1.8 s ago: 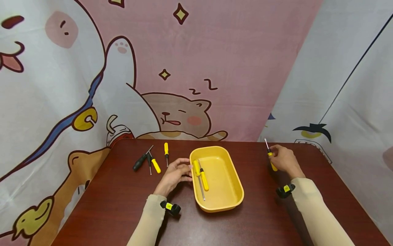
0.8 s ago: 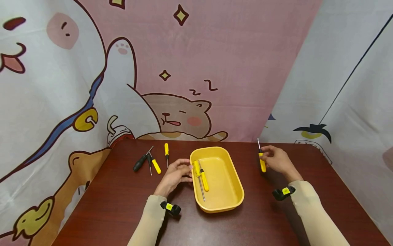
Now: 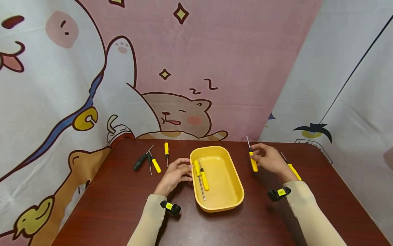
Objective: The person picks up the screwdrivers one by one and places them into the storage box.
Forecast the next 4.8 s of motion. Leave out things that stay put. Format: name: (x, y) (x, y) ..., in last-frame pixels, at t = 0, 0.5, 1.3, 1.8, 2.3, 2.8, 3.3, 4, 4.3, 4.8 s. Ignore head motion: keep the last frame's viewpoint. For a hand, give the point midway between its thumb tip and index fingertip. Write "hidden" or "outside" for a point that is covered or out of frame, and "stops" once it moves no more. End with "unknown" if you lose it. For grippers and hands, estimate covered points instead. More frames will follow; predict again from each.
yellow-handled screwdriver with black collar: (252, 155) (245, 156) (235, 157) (229, 158) (223, 159) (217, 165) (213, 167) (209, 172) stops
right hand: (256, 153) (248, 153) (238, 155) (232, 156) (225, 158) (220, 164) (216, 167) (212, 171) stops

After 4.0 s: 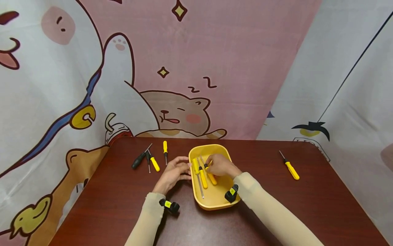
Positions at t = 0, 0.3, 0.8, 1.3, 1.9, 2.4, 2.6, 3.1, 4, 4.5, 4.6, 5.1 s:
right hand: (211, 169) (210, 169) (208, 170) (208, 170) (207, 169) (205, 165) (205, 163) (207, 162) (219, 153) (233, 151) (234, 150) (245, 149)

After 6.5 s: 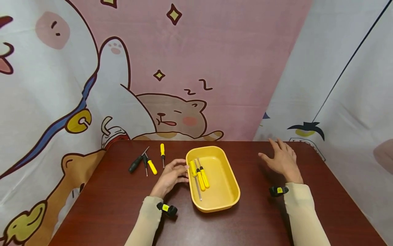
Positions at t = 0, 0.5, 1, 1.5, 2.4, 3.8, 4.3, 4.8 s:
yellow-handled screwdriver with black collar: (284, 165) (284, 165) (285, 164) (285, 164) (285, 165) (273, 158) (267, 157) (262, 155)
right hand: (270, 147) (278, 150) (285, 159) (289, 164) (290, 164) (278, 156) (271, 154) (266, 152)

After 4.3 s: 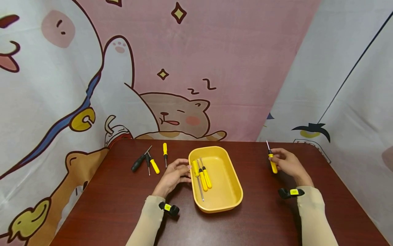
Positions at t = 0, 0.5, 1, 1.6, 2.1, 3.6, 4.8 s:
yellow-handled screwdriver with black collar: (271, 158) (266, 156) (260, 154) (252, 155) (245, 156) (226, 159) (218, 165)
right hand: (275, 155) (270, 153) (264, 152) (255, 153) (248, 154) (230, 159) (220, 165)

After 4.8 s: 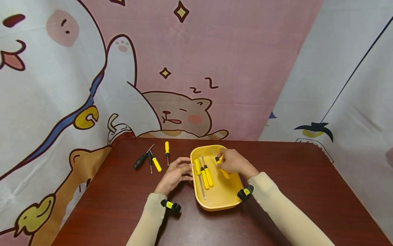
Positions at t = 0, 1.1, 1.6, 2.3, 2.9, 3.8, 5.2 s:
yellow-handled screwdriver with black collar: (220, 163) (216, 169) (214, 170) stops
right hand: (222, 163) (218, 169) (216, 170) (215, 171) (214, 170) (211, 165) (220, 150)

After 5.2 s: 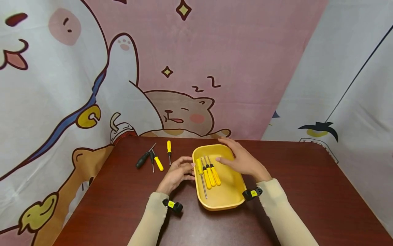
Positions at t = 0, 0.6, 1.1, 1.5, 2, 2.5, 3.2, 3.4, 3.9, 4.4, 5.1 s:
left hand: (198, 162) (198, 162) (198, 162) (198, 162) (198, 162) (197, 160) (192, 157) (189, 156) (181, 155) (167, 152) (156, 154)
right hand: (222, 150) (234, 146) (238, 153) (238, 158) stops

